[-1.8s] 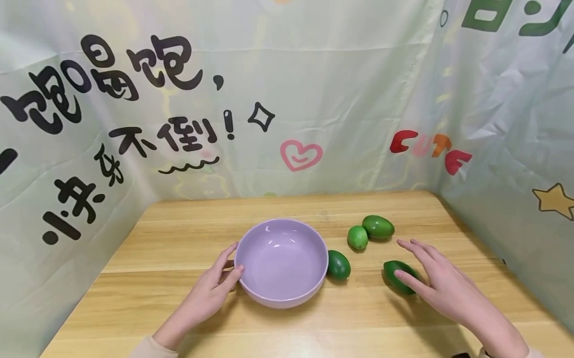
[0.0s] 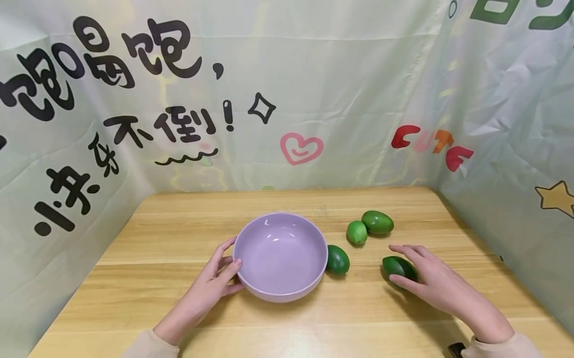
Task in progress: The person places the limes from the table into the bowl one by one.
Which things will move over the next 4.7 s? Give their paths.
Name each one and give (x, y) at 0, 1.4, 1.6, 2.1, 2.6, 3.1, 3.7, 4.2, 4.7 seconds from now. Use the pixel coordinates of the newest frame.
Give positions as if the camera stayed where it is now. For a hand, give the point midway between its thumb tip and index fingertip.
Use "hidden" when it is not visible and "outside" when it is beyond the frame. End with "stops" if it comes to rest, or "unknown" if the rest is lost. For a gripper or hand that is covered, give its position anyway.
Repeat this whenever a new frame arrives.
dark green lime: (399, 271) (398, 272) (398, 272) (397, 272) (398, 272) (398, 271) (398, 267) (392, 262) (387, 257)
right hand: (394, 265) (390, 270) (389, 270) (388, 270) (388, 270) (388, 270) (387, 267) (382, 263) (376, 257)

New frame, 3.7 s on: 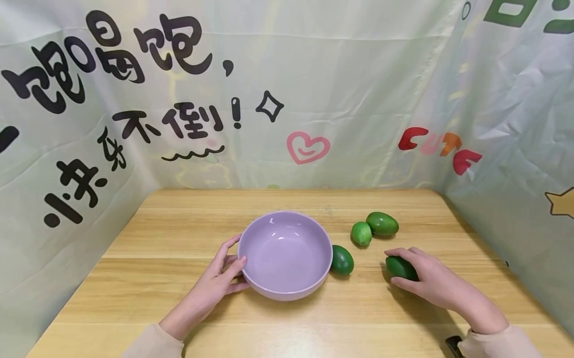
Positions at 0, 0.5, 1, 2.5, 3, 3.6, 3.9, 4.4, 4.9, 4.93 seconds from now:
dark green lime: (403, 270) (398, 264) (393, 258) (362, 244) (347, 241) (332, 240) (324, 243) (313, 248) (307, 253) (307, 253)
right hand: (392, 269) (388, 265) (382, 259) (353, 247) (340, 244) (326, 243) (317, 246) (306, 253) (301, 258) (301, 258)

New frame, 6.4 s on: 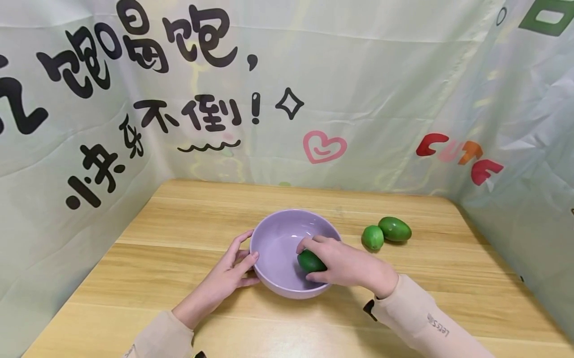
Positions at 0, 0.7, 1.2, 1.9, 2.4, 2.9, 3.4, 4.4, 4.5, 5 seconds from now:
right hand: (309, 269) (308, 270) (308, 270) (307, 271) (307, 271) (309, 268) (316, 261) (335, 251) (337, 251) (347, 251)

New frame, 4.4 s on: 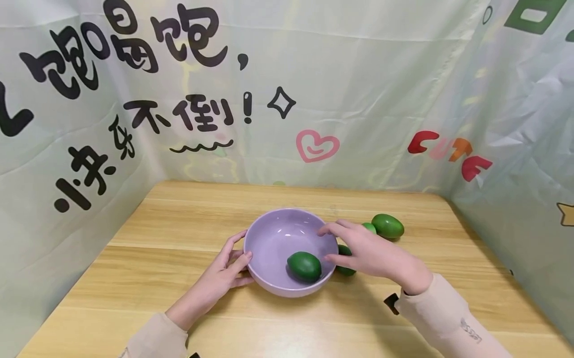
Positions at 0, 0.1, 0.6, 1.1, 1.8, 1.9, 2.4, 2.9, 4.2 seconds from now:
right hand: (328, 249) (330, 249) (340, 249) (343, 254) (342, 261) (341, 260) (339, 257) (341, 257) (345, 258)

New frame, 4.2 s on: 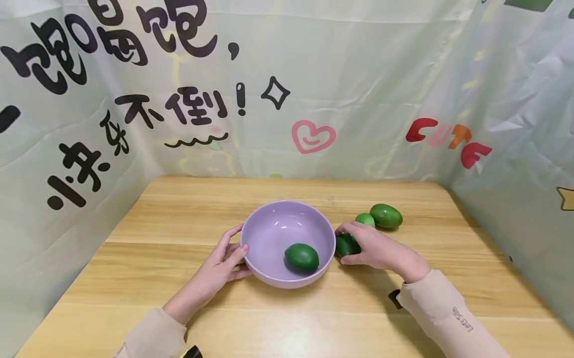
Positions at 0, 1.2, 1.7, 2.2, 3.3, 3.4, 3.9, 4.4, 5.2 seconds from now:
dark green lime: (347, 246) (348, 245) (347, 245) (348, 247) (354, 238) (355, 237) (356, 231) (355, 225) (342, 217)
right hand: (342, 249) (342, 250) (341, 251) (342, 252) (348, 243) (349, 242) (350, 236) (349, 229) (337, 220)

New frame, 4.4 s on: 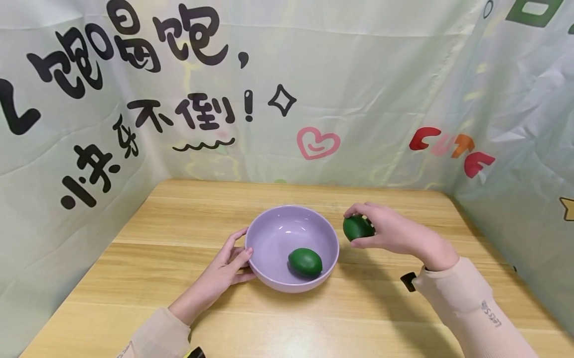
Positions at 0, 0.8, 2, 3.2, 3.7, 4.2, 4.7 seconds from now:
dark green lime: (359, 230) (346, 221) (319, 223) (303, 229) (302, 231) (300, 234) (298, 236)
right hand: (353, 234) (341, 225) (315, 228) (300, 234) (299, 237) (297, 240) (296, 241)

